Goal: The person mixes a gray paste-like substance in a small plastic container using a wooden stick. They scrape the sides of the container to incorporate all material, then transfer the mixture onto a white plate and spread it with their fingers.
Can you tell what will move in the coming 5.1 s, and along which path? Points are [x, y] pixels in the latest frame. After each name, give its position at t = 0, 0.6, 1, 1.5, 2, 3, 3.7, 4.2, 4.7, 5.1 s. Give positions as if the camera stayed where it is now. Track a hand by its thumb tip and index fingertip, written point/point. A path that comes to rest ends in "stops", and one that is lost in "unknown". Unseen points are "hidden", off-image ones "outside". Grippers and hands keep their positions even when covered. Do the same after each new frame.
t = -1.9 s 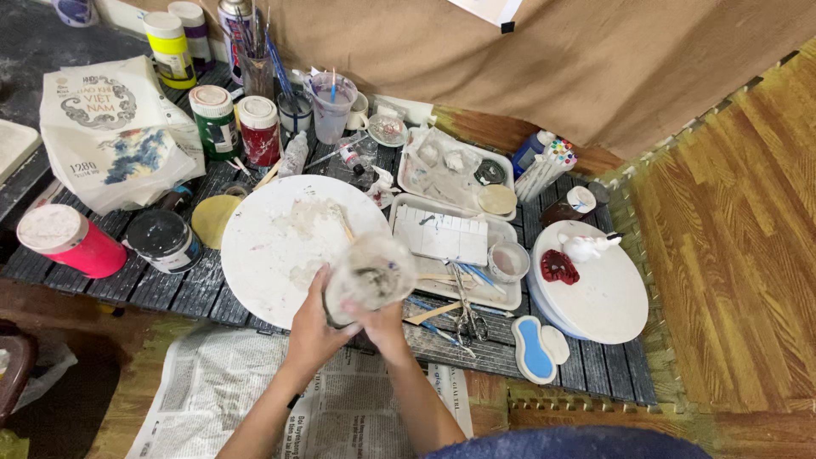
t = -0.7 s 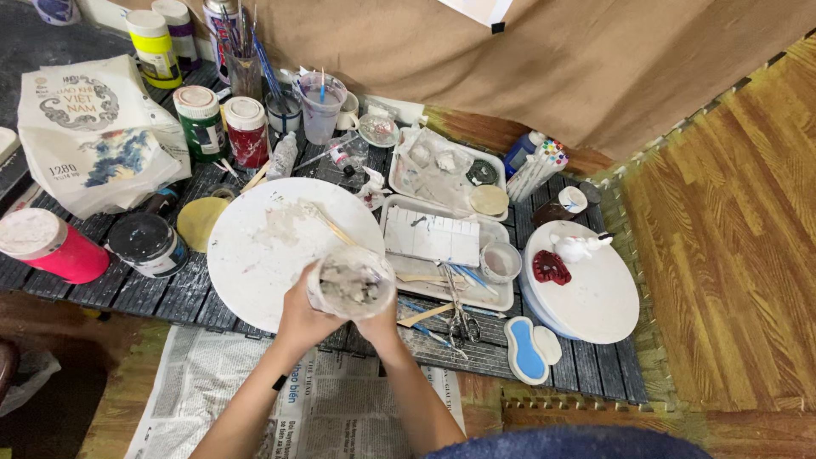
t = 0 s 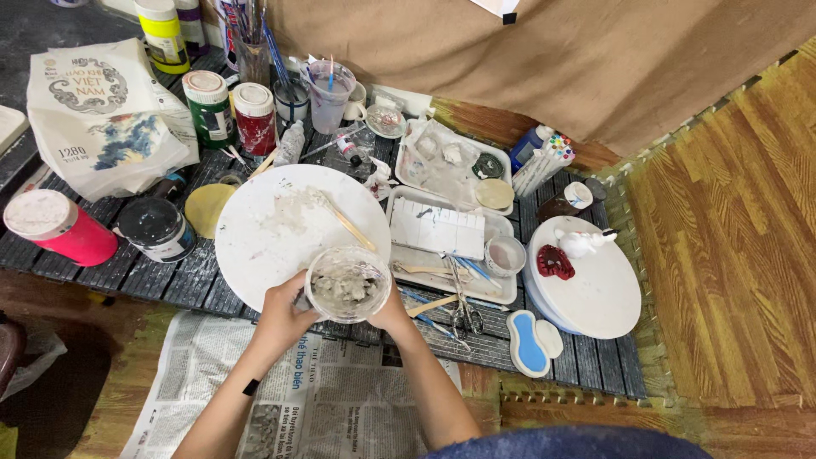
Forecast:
clear plastic container smeared with gray paste: [347, 286] [337, 271] [351, 286] [342, 266] [285, 247] [304, 222] [310, 226] stops
lump of gray clay paste: [344, 286] [335, 267] [355, 275] [350, 261] [304, 255] hidden hidden hidden hidden hidden
left hand: [326, 307]/[324, 268] [357, 308]/[305, 256] [350, 346]/[334, 276] [289, 289]/[293, 271] [279, 230]/[262, 218] [320, 250]/[303, 185] [323, 259]/[303, 203] [327, 262]/[300, 216] [338, 253]/[298, 212] [323, 248]/[307, 190]
right hand: [346, 301]/[356, 265] [338, 306]/[342, 282] [346, 332]/[347, 264] [340, 288]/[352, 244] [289, 299]/[328, 225] [310, 241]/[333, 167] [289, 233]/[313, 195] [282, 224]/[307, 191] [281, 211]/[302, 199] [290, 220]/[305, 196]

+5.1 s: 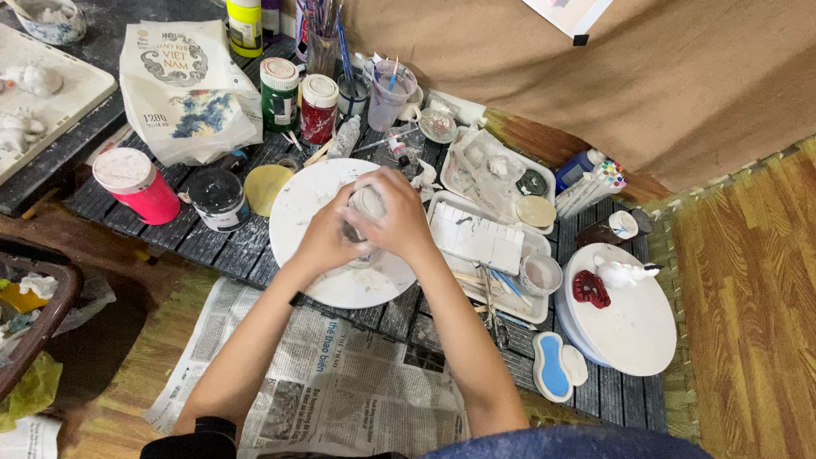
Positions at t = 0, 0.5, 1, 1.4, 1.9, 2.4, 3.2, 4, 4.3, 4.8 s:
clear plastic container smeared with gray paste: [365, 217] [368, 219] [372, 221] [368, 224] [363, 231] [360, 228] [356, 215] [293, 197] [322, 216] [350, 232]
left hand: [372, 241]/[363, 184] [367, 225]/[360, 183] [360, 231]/[359, 192] [360, 231]/[359, 199] [357, 237]/[350, 212] [348, 228]/[341, 209] [379, 211]/[340, 178] [224, 166]/[248, 155] [252, 187]/[292, 173] [297, 232]/[289, 220]
right hand: [346, 210]/[363, 189] [372, 231]/[380, 190] [378, 228]/[382, 194] [379, 231]/[385, 197] [375, 234]/[386, 204] [377, 226]/[381, 204] [396, 227]/[408, 215] [423, 223]/[419, 217] [377, 265]/[394, 257] [386, 248]/[400, 254]

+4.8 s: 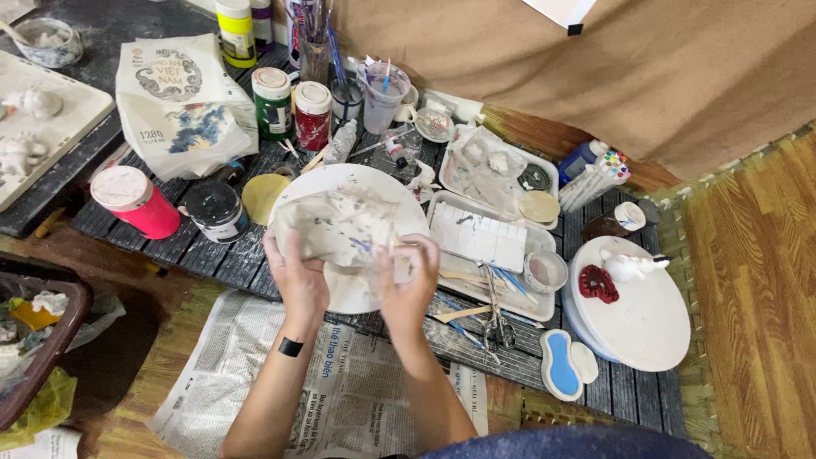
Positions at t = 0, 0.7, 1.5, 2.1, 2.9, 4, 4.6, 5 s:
clear plastic container smeared with gray paste: [344, 233] [372, 251] [374, 266] [390, 297] [391, 293] [375, 296] [373, 301] [369, 311]
left hand: [292, 236]/[285, 224] [361, 299]/[332, 243] [348, 308]/[334, 281] [384, 319]/[366, 255] [380, 299]/[368, 258] [366, 288]/[354, 254] [364, 308]/[357, 263] [363, 302]/[361, 265]
right hand: [380, 248]/[395, 254] [397, 246]/[416, 249] [424, 238]/[434, 250] [361, 356]/[381, 265] [369, 330]/[399, 261] [345, 339]/[368, 355] [400, 330]/[394, 326] [388, 344]/[390, 344]

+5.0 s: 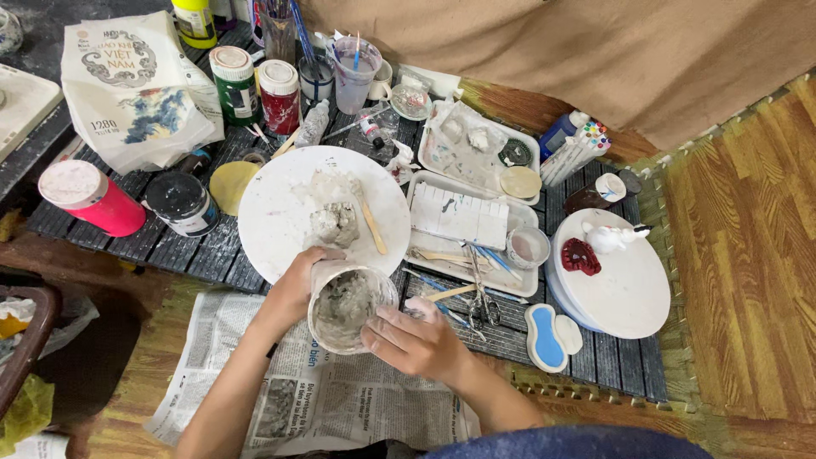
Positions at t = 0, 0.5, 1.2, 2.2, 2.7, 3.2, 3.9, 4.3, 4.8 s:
left hand: [343, 294]/[338, 256] [338, 288]/[325, 253] [338, 285]/[327, 257] [337, 286]/[324, 255] [338, 286]/[319, 254] [337, 287]/[324, 250] [335, 288]/[323, 253] [337, 291]/[331, 251] [341, 300]/[336, 251]
right hand: [368, 336]/[370, 336] [377, 344]/[373, 330] [345, 296]/[336, 280] [392, 311]/[385, 297] [400, 318]/[400, 308] [419, 320]/[415, 308] [350, 370]/[343, 348] [364, 362]/[365, 343] [392, 340]/[397, 327]

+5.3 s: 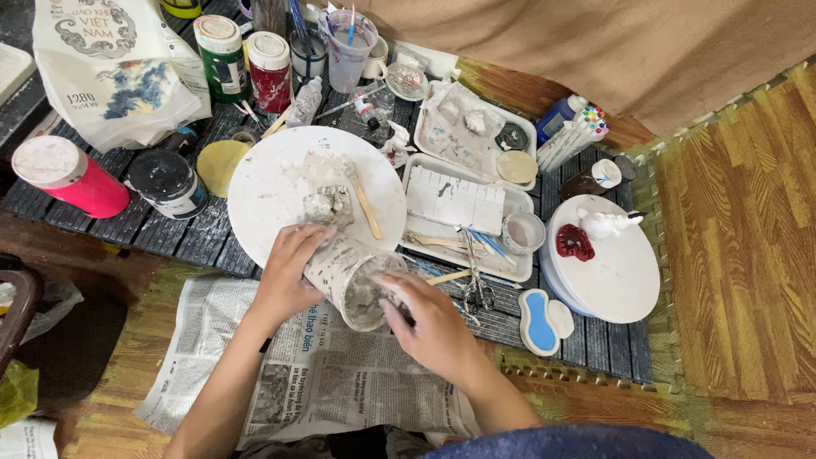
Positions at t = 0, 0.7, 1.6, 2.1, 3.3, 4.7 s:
clear plastic container smeared with gray paste: [353, 279] [366, 283] [375, 287] [376, 282] [362, 286] [230, 219]
lump of gray clay paste: [328, 207] [328, 207] [328, 207] [328, 207] [328, 207] [298, 199]
left hand: [332, 285]/[330, 231] [349, 296]/[339, 238] [353, 292]/[354, 248] [350, 290]/[355, 247] [339, 286]/[335, 242] [273, 240]/[241, 221]
right hand: [384, 307]/[378, 280] [356, 299]/[340, 270] [351, 286]/[339, 273] [352, 288]/[342, 273] [433, 322]/[403, 290] [305, 199]/[288, 174]

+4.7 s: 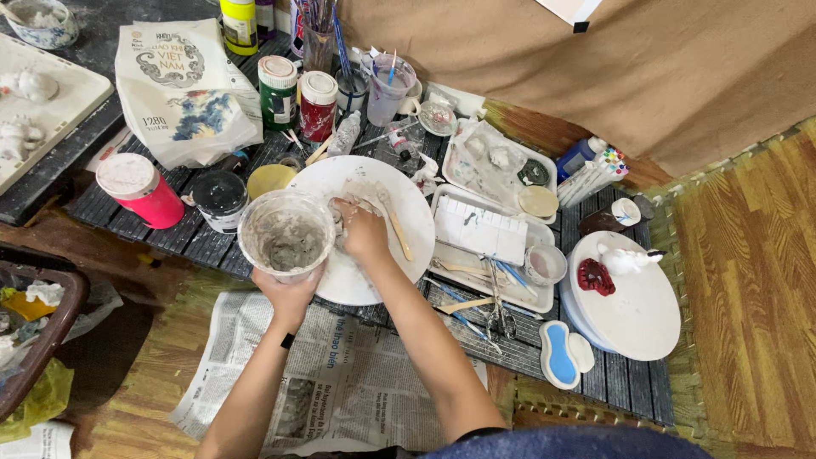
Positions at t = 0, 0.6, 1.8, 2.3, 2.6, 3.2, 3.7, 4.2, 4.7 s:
clear plastic container smeared with gray paste: [286, 236] [266, 249] [294, 273] [305, 275] [322, 293] [351, 299] [380, 301] [387, 298] [392, 317]
lump of gray clay paste: [343, 221] [340, 223] [355, 222] [356, 226] [368, 226] stops
left hand: [322, 257]/[294, 238] [315, 265]/[276, 245] [328, 281]/[294, 250] [311, 271]/[287, 246] [304, 256]/[299, 246] [348, 295]/[333, 258] [354, 291]/[356, 259] [350, 290]/[360, 262] [352, 291]/[370, 273]
right hand: [347, 221]/[334, 197] [338, 235]/[342, 204] [331, 253]/[324, 226] [357, 260]/[362, 228] [362, 259]/[363, 227] [357, 318]/[349, 299] [342, 296]/[338, 281] [357, 284]/[352, 275] [366, 300]/[359, 291]

